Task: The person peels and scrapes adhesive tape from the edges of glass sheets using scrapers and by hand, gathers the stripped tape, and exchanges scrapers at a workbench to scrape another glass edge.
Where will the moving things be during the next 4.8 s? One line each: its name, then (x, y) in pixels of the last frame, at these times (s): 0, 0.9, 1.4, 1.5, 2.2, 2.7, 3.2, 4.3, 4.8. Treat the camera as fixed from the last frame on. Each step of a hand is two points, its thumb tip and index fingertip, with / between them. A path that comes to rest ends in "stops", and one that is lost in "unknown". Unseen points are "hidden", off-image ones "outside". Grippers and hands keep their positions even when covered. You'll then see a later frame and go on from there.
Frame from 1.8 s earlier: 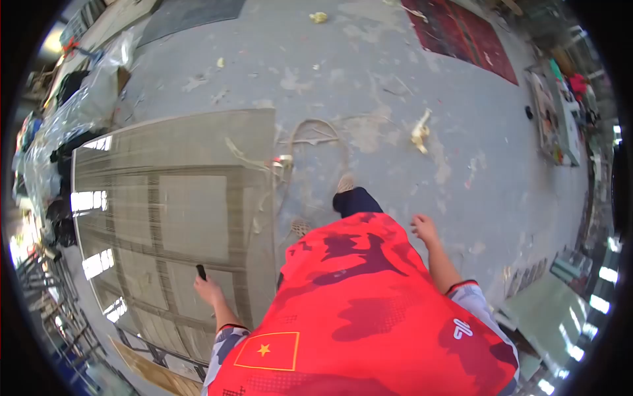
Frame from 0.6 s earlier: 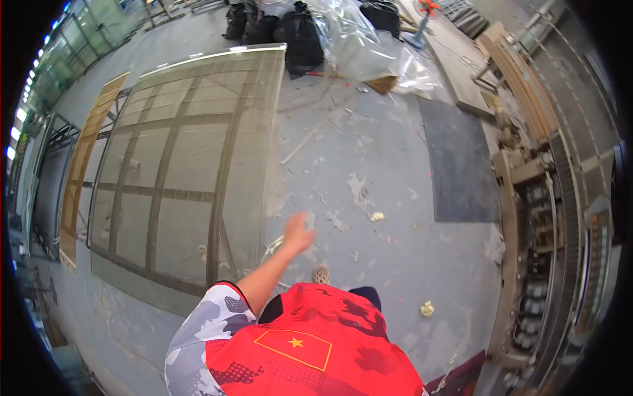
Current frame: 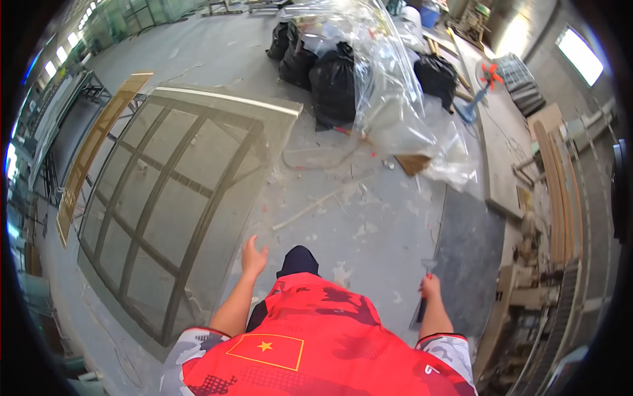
scraper with orange and black handle: (427, 284) (341, 79) (272, 45) (263, 49) (212, 76) (214, 72) (215, 74) (197, 61) (196, 61)
cream adhesive tape strip: (203, 93) (203, 93) (203, 93) (203, 93) (203, 93) (203, 93) (203, 93) (203, 93) (180, 91)
left hand: (264, 249)/(255, 236) (267, 107)/(249, 109) (268, 92)/(252, 103) (268, 91)/(253, 102) (253, 86)/(253, 98) (252, 87)/(252, 99) (252, 88)/(252, 99) (201, 84)/(202, 86) (200, 91)/(206, 89)
right hand: (423, 281)/(422, 281) (334, 75)/(334, 80) (264, 48)/(269, 50) (255, 52)/(261, 53) (209, 78)/(210, 79) (205, 82)/(210, 81) (206, 84)/(210, 82) (192, 67)/(195, 66) (192, 65)/(196, 64)

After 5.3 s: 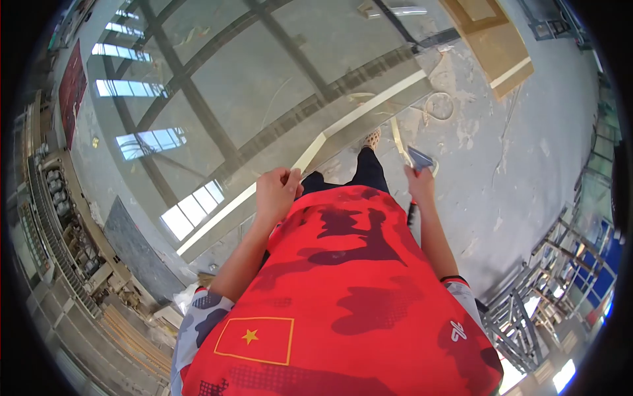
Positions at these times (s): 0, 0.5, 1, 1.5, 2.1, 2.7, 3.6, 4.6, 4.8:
scraper with orange and black handle: (416, 183) (422, 92) (501, 62) (504, 120) (435, 94) (414, 97) (448, 68) (231, 110) (229, 110)
cream adhesive tape strip: (348, 118) (425, 110) (463, 76) (451, 62) (435, 64) (397, 67) hidden hidden hidden
left hand: (296, 170)/(295, 182) (523, 145)/(515, 160) (514, 147)/(506, 124) (433, 131)/(421, 129) (413, 136)/(402, 134) (390, 113)/(401, 118) (324, 132)/(330, 128) (315, 165)/(332, 158) (301, 149)/(316, 137)
right hand: (405, 166)/(414, 173) (411, 92)/(416, 88) (491, 54)/(496, 60) (493, 111)/(495, 112) (425, 71)/(421, 71) (402, 83)/(398, 81) (432, 53)/(439, 57) (225, 116)/(219, 113) (226, 115)/(219, 113)

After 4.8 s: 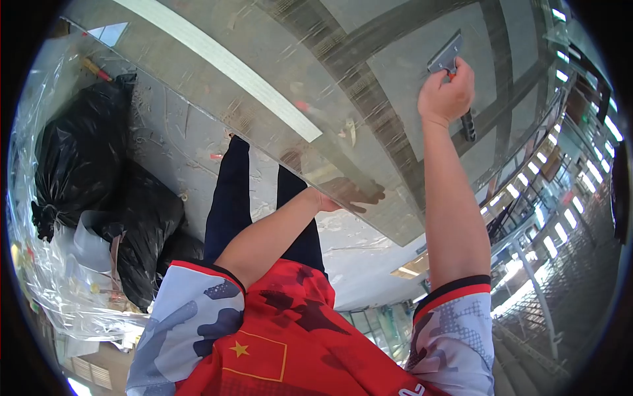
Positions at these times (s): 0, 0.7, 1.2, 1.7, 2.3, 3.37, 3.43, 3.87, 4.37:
scraper with orange and black handle: (456, 84) (456, 87) (456, 87) (456, 88) (456, 89) (438, 38) outside outside outside
right hand: (443, 67)/(451, 58) (443, 71)/(451, 61) (442, 69)/(452, 60) (443, 70)/(454, 58) (444, 70)/(454, 57) (422, 8)/outside outside unknown

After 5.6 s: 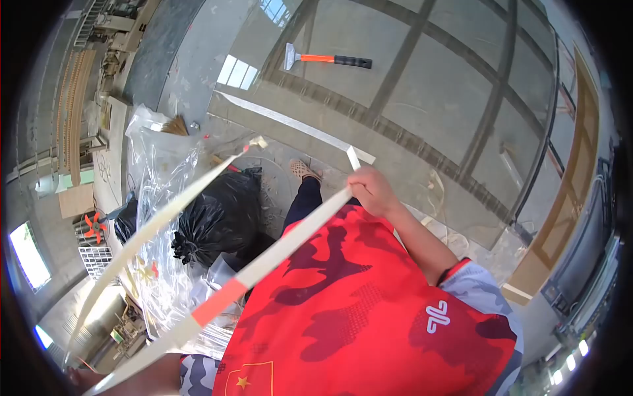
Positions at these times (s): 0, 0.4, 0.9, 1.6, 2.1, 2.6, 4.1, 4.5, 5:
cream adhesive tape strip: (220, 301) (244, 328) (167, 265) (202, 178) (221, 203) (273, 168) (205, 158) (183, 189) (180, 299)
right hand: (352, 185)/(352, 188) (535, 223)/(522, 188) (225, 268)/(233, 262) (265, 224)/(273, 223) (191, 212)/(204, 201) (231, 214)/(233, 182) (185, 182)/(187, 174) (167, 210)/(162, 183) (233, 188)/(236, 173)

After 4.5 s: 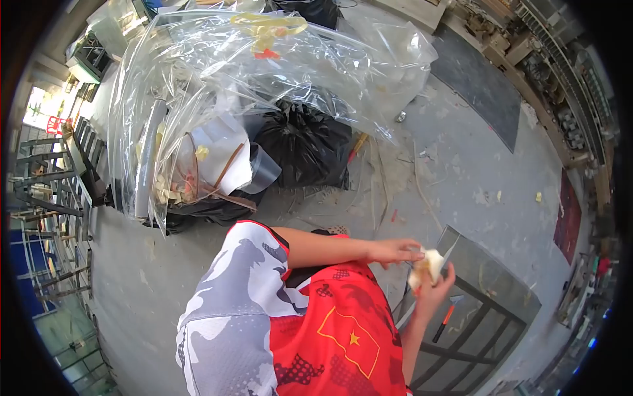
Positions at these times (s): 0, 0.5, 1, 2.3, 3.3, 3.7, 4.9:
scraper with orange and black handle: (447, 317) (447, 317) (448, 311) (363, 326) (361, 331) stops
cream adhesive tape strip: (426, 270) (247, 140) hidden hidden hidden hidden hidden
left hand: (421, 255)/(416, 251) (288, 143)/(278, 125) (371, 162)/(388, 149) (412, 347)/(425, 343) stops
right hand: (425, 270)/(445, 263) (403, 298)/(411, 297) (447, 323)/(454, 324) (364, 339)/(366, 338) (362, 344)/(365, 341) stops

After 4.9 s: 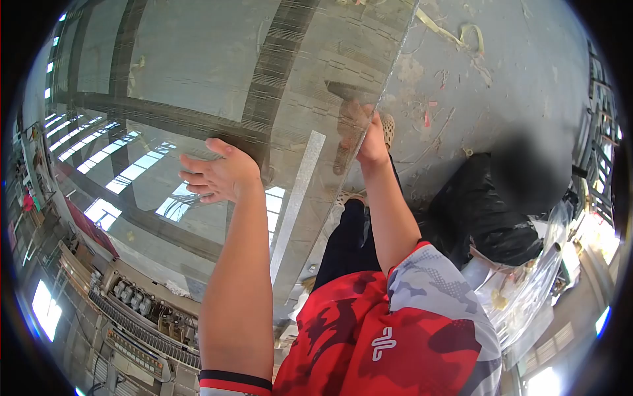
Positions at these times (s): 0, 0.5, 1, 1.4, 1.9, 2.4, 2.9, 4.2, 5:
scraper with orange and black handle: (349, 119) (346, 137) (351, 127) (349, 118) (344, 116) (379, 147) (294, 23) (253, 42) (253, 42)
right hand: (354, 102)/(352, 121) (354, 107)/(342, 112) (356, 82)/(357, 96) (353, 78)/(357, 95) (353, 82)/(360, 97) (384, 95)/(379, 108) outside (359, 70)/(337, 66) (363, 72)/(344, 66)

